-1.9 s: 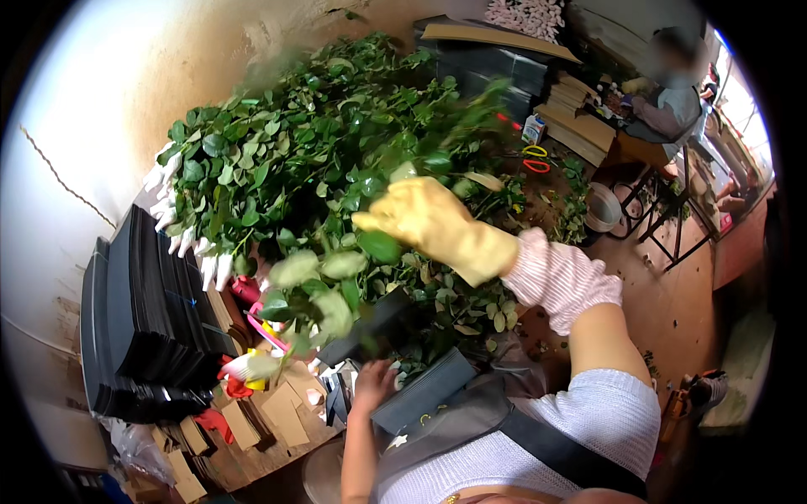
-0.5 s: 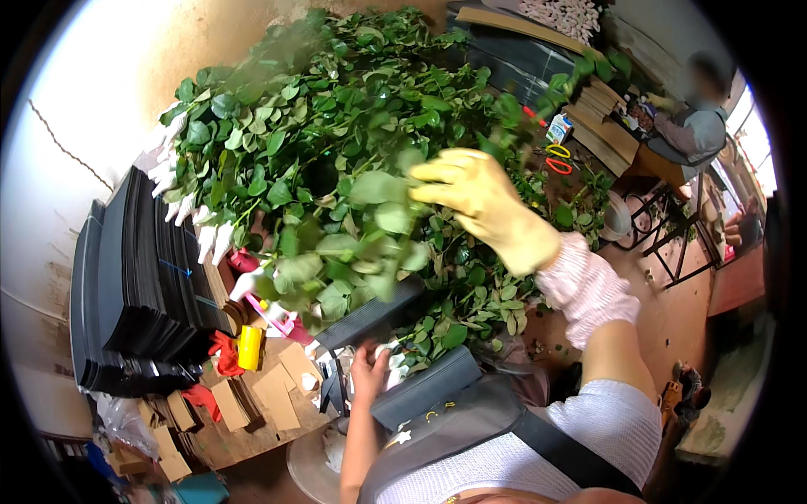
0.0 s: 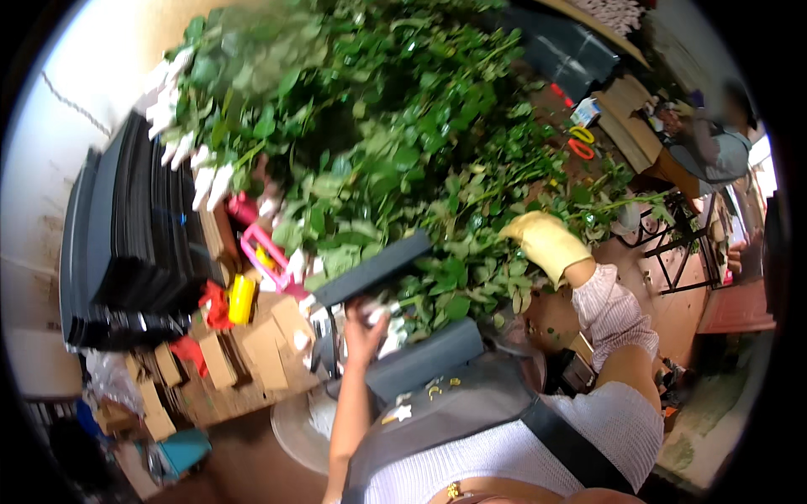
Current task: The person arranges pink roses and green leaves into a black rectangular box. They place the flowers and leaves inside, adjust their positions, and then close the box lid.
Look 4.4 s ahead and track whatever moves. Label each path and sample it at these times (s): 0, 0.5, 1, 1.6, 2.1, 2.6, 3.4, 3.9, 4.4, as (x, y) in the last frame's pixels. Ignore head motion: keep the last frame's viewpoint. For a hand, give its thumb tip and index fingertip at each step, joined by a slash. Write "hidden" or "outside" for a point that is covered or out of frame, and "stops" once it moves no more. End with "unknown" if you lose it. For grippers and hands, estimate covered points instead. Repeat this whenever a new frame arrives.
long-stemmed pink rose: (485, 252) (465, 267) hidden hidden hidden hidden hidden hidden hidden
long-stemmed pink rose: hidden hidden (349, 177) (451, 255) (409, 275) (401, 283) (408, 281) (404, 285) (401, 287)
white mesh bud sleeves: hidden hidden hidden hidden (383, 288) (367, 302) (357, 314) (367, 323) (343, 351)
left hand: (386, 316)/(362, 296) (395, 318)/(377, 303) (390, 316)/(370, 297) (405, 324)/(398, 301) (403, 306)/(384, 296) (379, 298)/(377, 309) (368, 304)/(375, 312) (382, 317)/(378, 326) (355, 334)/(352, 343)
right hand: (525, 237)/(508, 234) (489, 202)/(487, 194) (396, 157)/(385, 152) (493, 221)/(478, 208) (411, 275)/(424, 267) (407, 285)/(409, 273) (407, 288)/(416, 280) (409, 303)/(414, 284) (422, 317)/(415, 285)

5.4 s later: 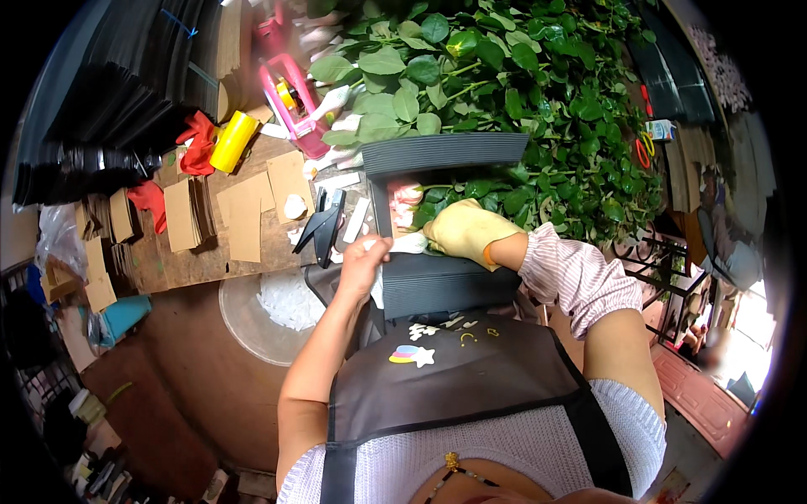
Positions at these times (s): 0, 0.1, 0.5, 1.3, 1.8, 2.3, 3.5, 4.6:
long-stemmed pink rose: (441, 188) (441, 188) (441, 188) (441, 188) (441, 188) (441, 188) (425, 180) (435, 191)
white mesh bud sleeves: (376, 262) (351, 265) (264, 326) hidden hidden hidden hidden hidden
left hand: (381, 235)/(386, 250) (336, 238)/(346, 249) (365, 256)/(354, 236) (413, 253)/(387, 194) (413, 246)/(387, 190) (414, 234)/(395, 196) (409, 202)/(393, 183) (344, 178)/(323, 165)
right hand: (455, 249)/(442, 236) (458, 249)/(443, 236) (448, 242)/(446, 240) (433, 235)/(437, 223) (417, 229)/(418, 230) (425, 215)/(429, 209) (423, 196)/(428, 186) (445, 262)/(419, 215)

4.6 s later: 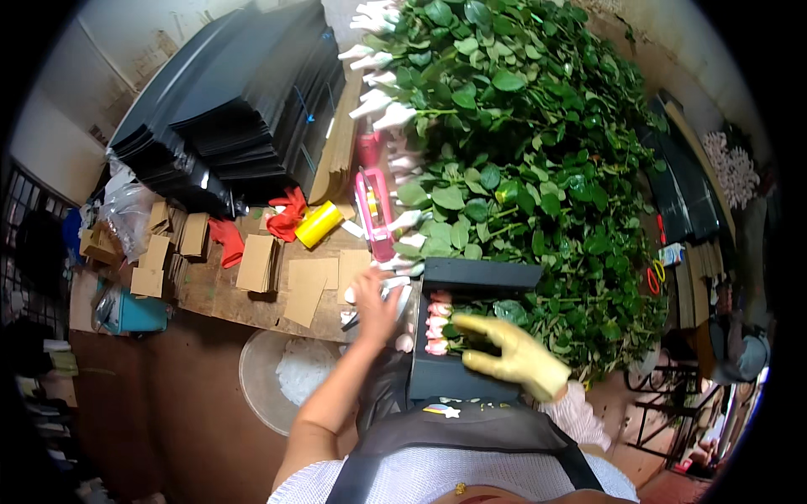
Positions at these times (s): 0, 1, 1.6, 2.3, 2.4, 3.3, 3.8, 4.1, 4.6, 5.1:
black corrugated wrapping sheet: hidden (555, 182) (515, 229) (480, 238) (455, 232) (482, 233) (476, 228) (480, 232) (478, 234) (481, 251)
small brown cardboard piece: (304, 295) hidden hidden hidden hidden (295, 304) (336, 335) (460, 322) (453, 321) (464, 329)
left hand: (399, 284)/(385, 269) (430, 333)/(437, 322) (392, 322)/(376, 322) (430, 331)/(448, 304) (424, 337)/(441, 314) (468, 331)/(480, 306) (468, 330)/(481, 304) (461, 340)/(468, 317) (419, 349)/(407, 360) (441, 341)/(448, 315)
right hand: (467, 354)/(454, 317) (487, 305)/(488, 311) (463, 339)/(455, 328) (449, 343)/(444, 330) (439, 330)/(436, 317) (316, 307)/(299, 292) (380, 332)/(367, 320) (476, 321)/(478, 329) (465, 322)/(470, 331) (459, 323)/(462, 331)

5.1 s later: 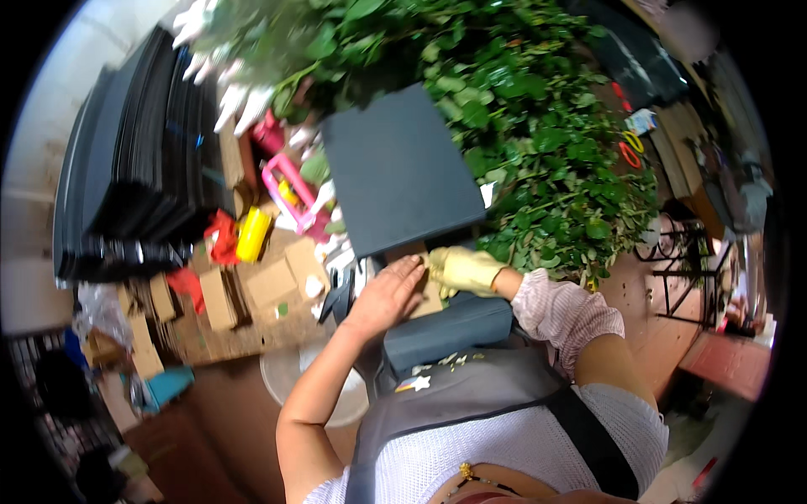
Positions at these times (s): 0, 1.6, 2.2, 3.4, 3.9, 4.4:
long-stemmed pink rose: hidden hidden (517, 257) (490, 279) hidden hidden
long-stemmed pink rose: hidden hidden hidden (518, 237) (509, 274) (508, 270)
left hand: (416, 298)/(412, 270) (412, 293)/(413, 259) (414, 312)/(400, 266) (404, 298)/(406, 279) (412, 301)/(413, 280) (417, 317)/(414, 286)
right hand: (428, 272)/(436, 277) (462, 127)/(457, 105) (571, 255)/(559, 236) (610, 240)/(599, 225) (567, 282)/(560, 274) (556, 251)/(551, 237)

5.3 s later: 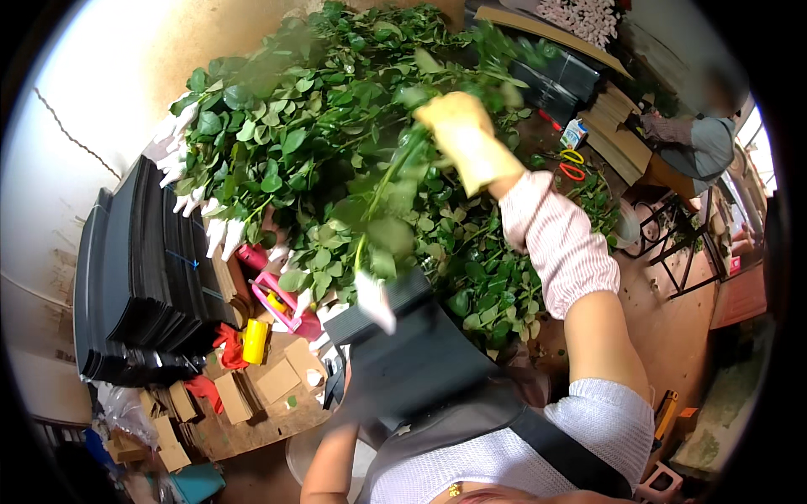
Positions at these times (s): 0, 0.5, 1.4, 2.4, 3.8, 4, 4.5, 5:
black corrugated wrapping sheet: (403, 359) (418, 389) (356, 284) stops
long-stemmed pink rose: (403, 164) (522, 109) (491, 297) (480, 309) stops
long-stemmed pink rose: hidden hidden hidden hidden (373, 163) (444, 161) (439, 136) (424, 183)
left hand: (398, 373)/(393, 356) (360, 339)/(377, 338) (396, 362)/(373, 335) (394, 356)/(390, 347) (388, 357)/(373, 337) stops
right hand: (442, 132)/(433, 124) (596, 174)/(597, 161) (524, 278)/(502, 274) (544, 184)/(544, 173) (392, 160)/(387, 157) (459, 150)/(448, 145) (484, 117)/(462, 108) (527, 164)/(498, 147)

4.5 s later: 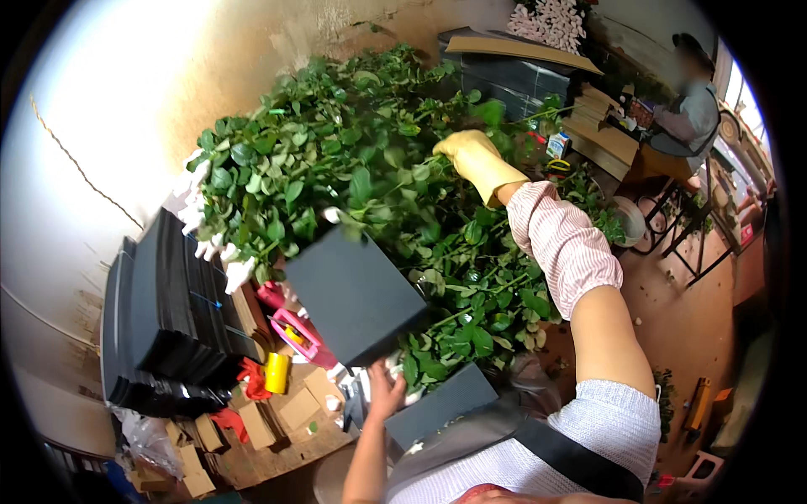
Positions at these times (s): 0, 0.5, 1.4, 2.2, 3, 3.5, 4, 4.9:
long-stemmed pink rose: (469, 315) (469, 315) (469, 315) (469, 315) (410, 361) (416, 364) stops
long-stemmed pink rose: (422, 170) (403, 215) (409, 344) (412, 343) (412, 346) (405, 349) stops
white mesh bud sleeves: hidden hidden (399, 354) (387, 378) (390, 391) (398, 401) (365, 428) (354, 481)
left hand: (405, 375)/(388, 358) (405, 377)/(386, 361) (388, 357)/(392, 365) (392, 367)/(398, 374) (388, 382)/(395, 389) (412, 393)/(409, 403) (369, 420)/(366, 427) (356, 476)/(352, 481)
right hand: (460, 146)/(439, 141) (495, 180)/(464, 171) (416, 347)/(424, 337) (423, 347)/(434, 338) (429, 358)/(433, 343) (443, 374)/(430, 348) (429, 371)/(421, 351) (478, 380)/(463, 380)

